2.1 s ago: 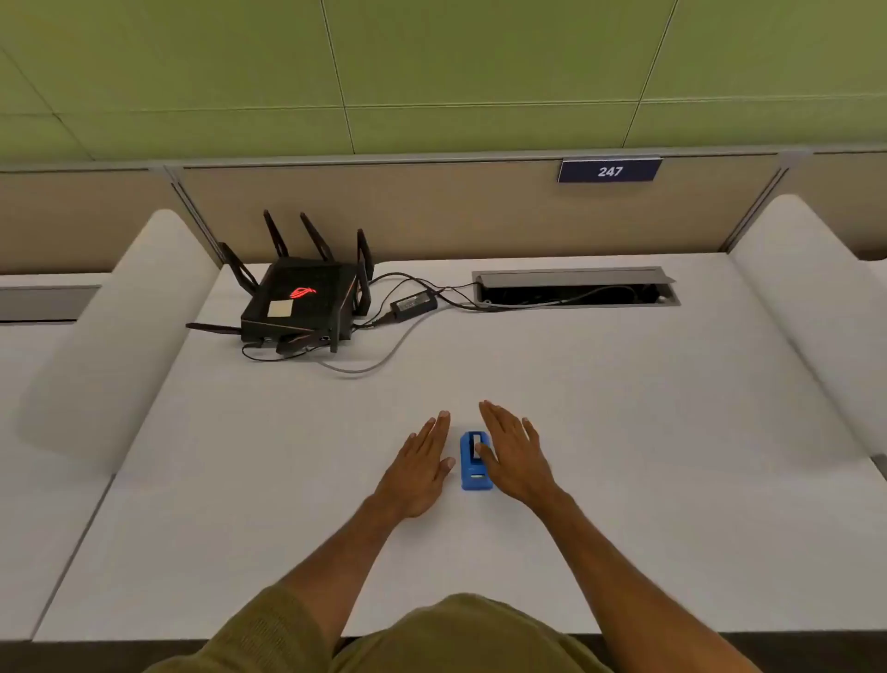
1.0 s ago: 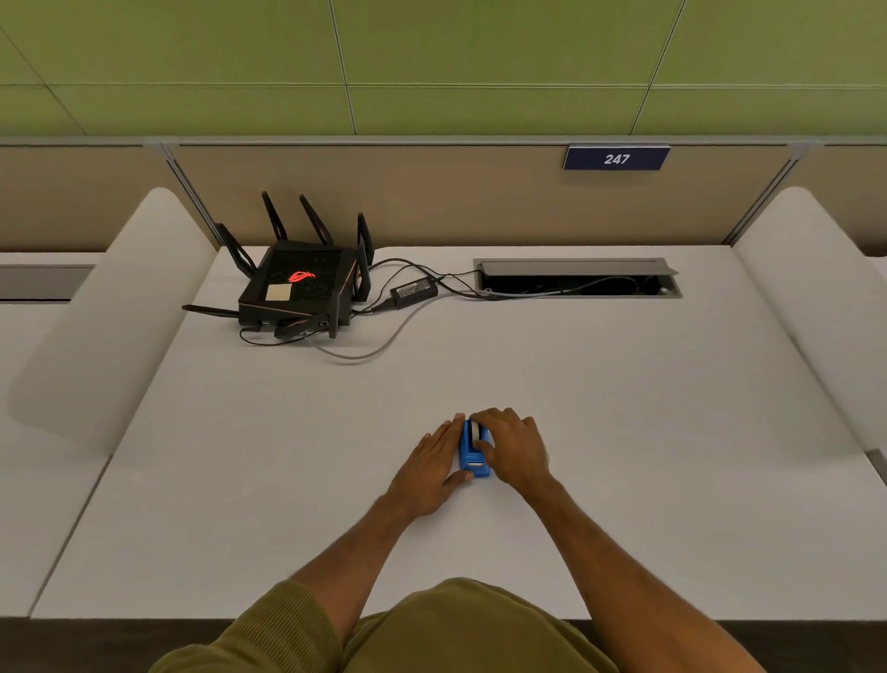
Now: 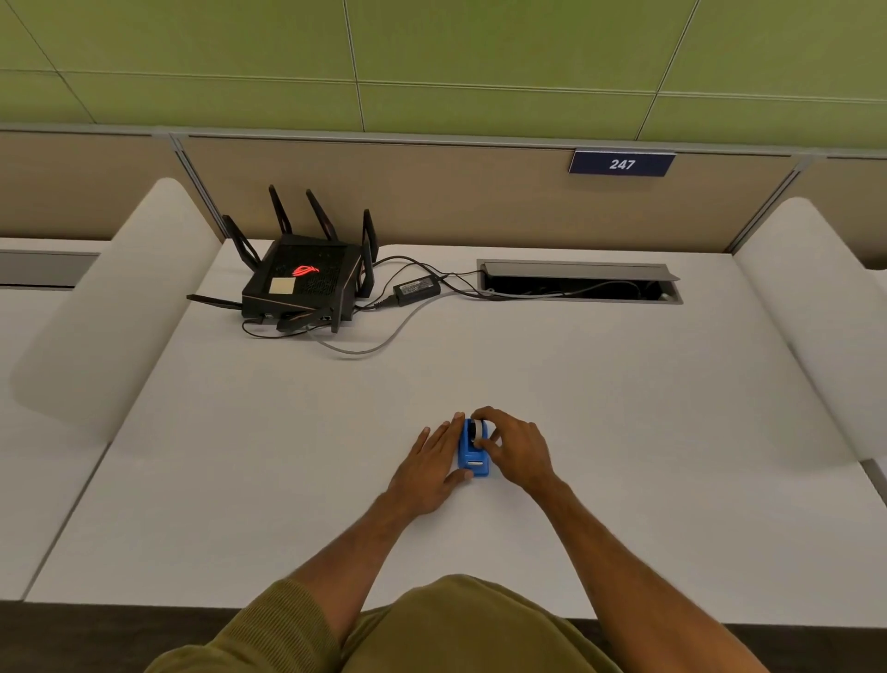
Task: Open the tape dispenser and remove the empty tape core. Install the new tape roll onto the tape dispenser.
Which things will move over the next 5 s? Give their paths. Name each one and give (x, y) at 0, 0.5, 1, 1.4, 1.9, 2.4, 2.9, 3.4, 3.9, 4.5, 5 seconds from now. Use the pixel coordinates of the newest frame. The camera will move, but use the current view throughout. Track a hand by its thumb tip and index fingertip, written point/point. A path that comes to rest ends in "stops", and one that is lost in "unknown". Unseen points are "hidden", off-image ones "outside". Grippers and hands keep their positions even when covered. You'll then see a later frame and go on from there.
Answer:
empty white tape core: (478, 430) (474, 428) (480, 424) (477, 418) (479, 419) (475, 426) (478, 422) (492, 409) (448, 401) (405, 429) hidden
black dispenser spindle: (473, 432) (471, 431) (476, 424) (474, 418) (476, 419) (474, 426) (476, 421) (488, 408) (484, 413) (477, 416) (474, 421)
left hand: (472, 467)/(459, 419) (473, 466)/(459, 419) (466, 468)/(460, 412) (459, 419)/(466, 401) (469, 414)/(482, 416) (468, 421)/(472, 420) (468, 411)/(473, 413) (496, 408)/(485, 403) (453, 406)/(444, 393) (405, 446)/(403, 423) (433, 427)/(424, 392)
right hand: (476, 437)/(474, 420) (475, 431)/(475, 412) (479, 432)/(480, 411) (479, 427)/(479, 406) (479, 429)/(479, 403) (475, 437)/(476, 412) (482, 432)/(481, 408) (498, 413)/(491, 396) (491, 422)/(489, 408) (484, 425)/(478, 411) (483, 430)/(480, 409)

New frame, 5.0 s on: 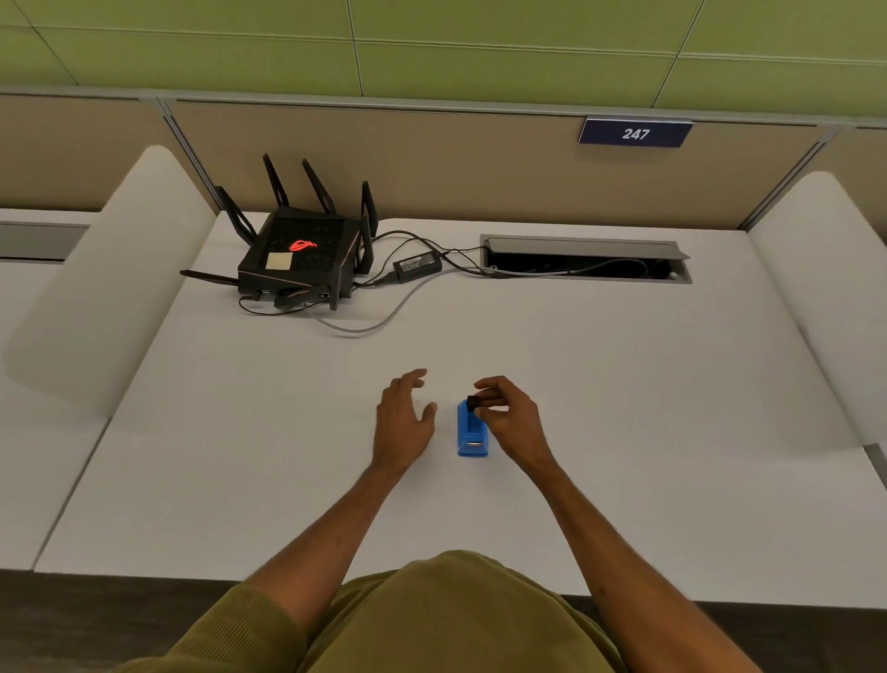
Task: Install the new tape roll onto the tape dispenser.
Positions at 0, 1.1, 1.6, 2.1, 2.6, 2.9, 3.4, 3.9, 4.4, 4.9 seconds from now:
full roll of clear tape: hidden (534, 438) (530, 432) (502, 413) (498, 409) (500, 409) (496, 408) (491, 403) (483, 404) (476, 410)
left hand: (433, 408)/(423, 373) (476, 411)/(481, 399) (473, 409)/(476, 397) (473, 405)/(474, 393) (480, 405)/(483, 389) (482, 406)/(483, 391) (484, 408)/(483, 398) (485, 402)/(486, 396) (457, 427)/(457, 382) (480, 450)/(463, 396)
right hand: (483, 412)/(480, 390) (516, 459)/(538, 418) (517, 446)/(533, 422) (493, 421)/(509, 404) (490, 419)/(504, 397) (492, 419)/(506, 397) (487, 417)/(500, 395) (486, 412)/(495, 390) (478, 414)/(483, 389) (473, 419)/(476, 395)

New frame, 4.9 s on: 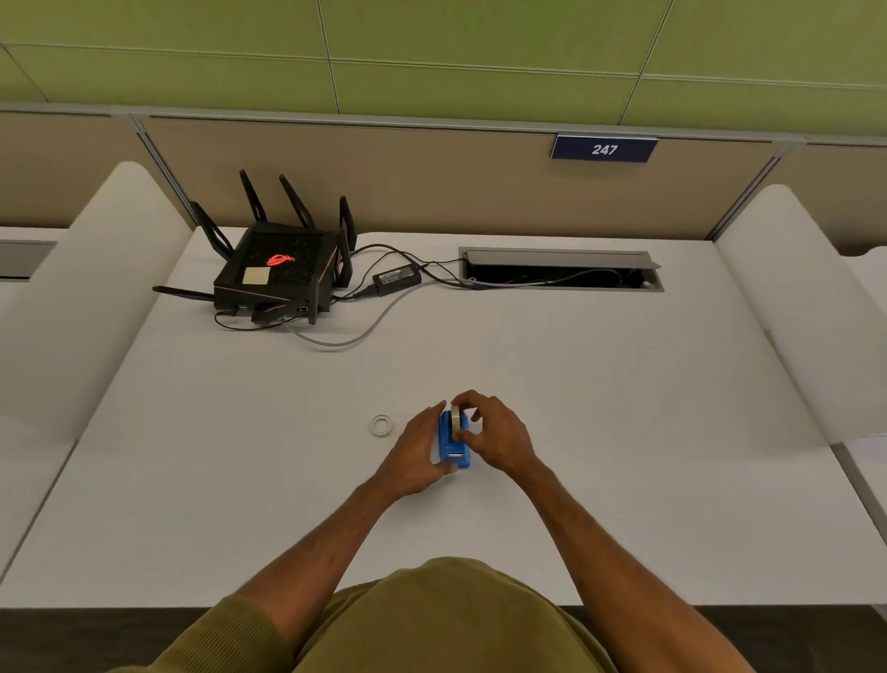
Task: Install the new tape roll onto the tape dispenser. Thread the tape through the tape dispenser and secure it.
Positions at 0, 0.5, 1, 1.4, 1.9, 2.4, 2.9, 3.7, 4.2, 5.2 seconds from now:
left hand: (460, 461)/(443, 407) (456, 459)/(442, 411) (457, 458)/(439, 411) (456, 459)/(439, 410) (447, 448)/(442, 406) (457, 431)/(452, 408) stops
right hand: (453, 430)/(455, 405) (455, 433)/(457, 409) (453, 434)/(454, 408) (452, 435)/(456, 410) (453, 440)/(457, 406) (457, 426)/(454, 414) (460, 420)/(456, 415) (458, 412)/(455, 412) stops

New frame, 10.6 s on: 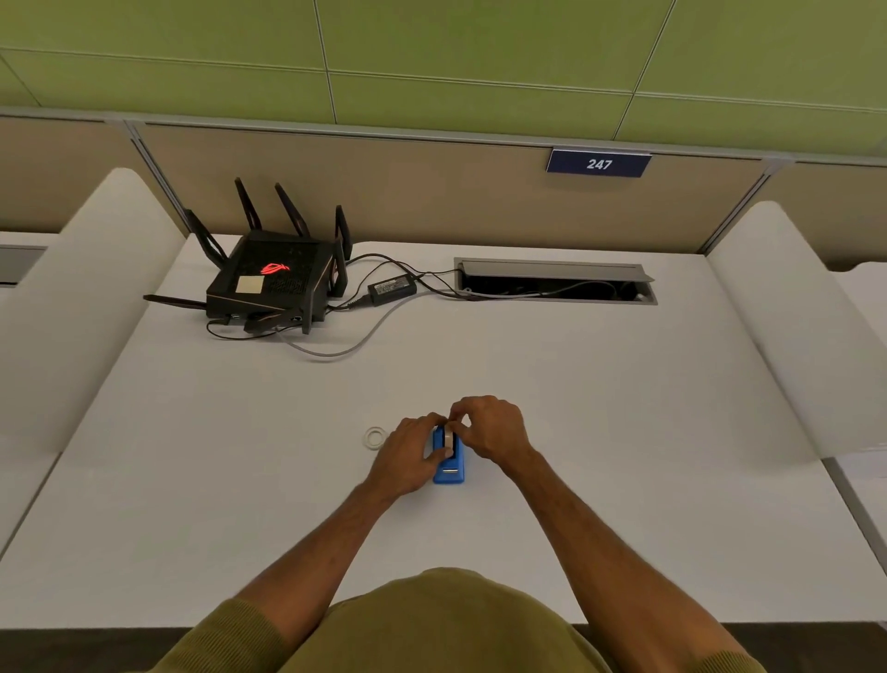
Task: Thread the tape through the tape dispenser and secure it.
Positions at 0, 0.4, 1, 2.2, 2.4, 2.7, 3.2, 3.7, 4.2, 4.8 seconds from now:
left hand: (449, 447)/(443, 421) (453, 447)/(443, 421) (452, 444)/(441, 424) (452, 446)/(442, 421) (451, 447)/(441, 421) (452, 447)/(441, 422) (453, 448)/(441, 423) (454, 446)/(444, 424) (453, 448)/(444, 425) (457, 478)/(435, 412)
right hand: (451, 416)/(452, 415) (451, 417)/(452, 413) (449, 441)/(450, 430) (449, 439)/(451, 431) (450, 439)/(453, 429) (448, 439)/(452, 430) (449, 437)/(450, 429) (450, 437)/(449, 430) (452, 440)/(457, 431) (447, 453)/(448, 424)

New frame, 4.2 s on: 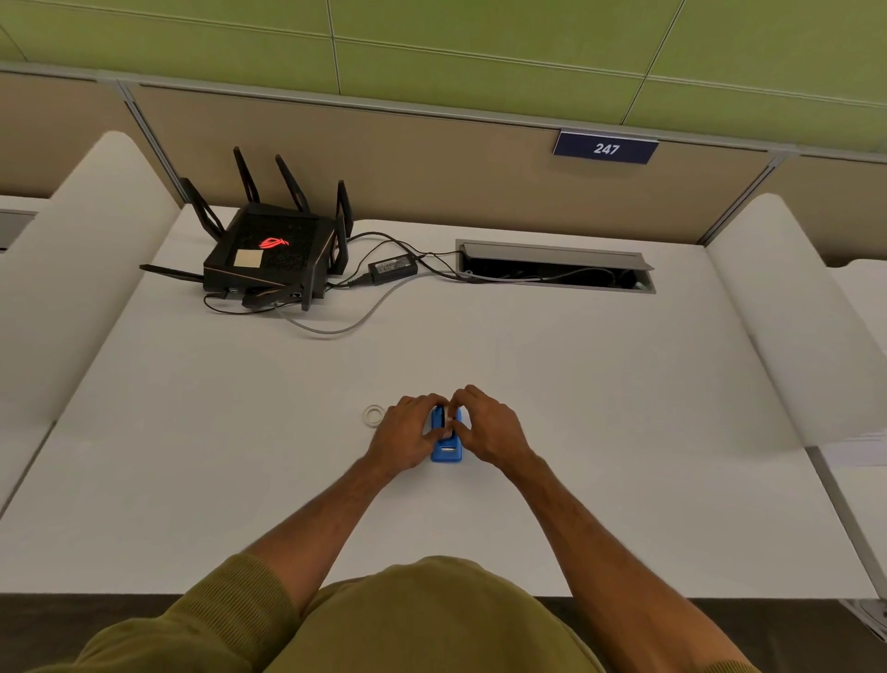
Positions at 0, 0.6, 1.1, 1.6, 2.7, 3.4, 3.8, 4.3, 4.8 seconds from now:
left hand: (453, 428)/(443, 404) (455, 456)/(435, 392) (451, 454)/(435, 397) (428, 416)/(439, 381) (445, 424)/(435, 392) (456, 450)/(440, 398) stops
right hand: (451, 420)/(456, 411) (446, 432)/(448, 404) (447, 424)/(447, 398) (452, 417)/(442, 388) (443, 424)/(451, 400) stops

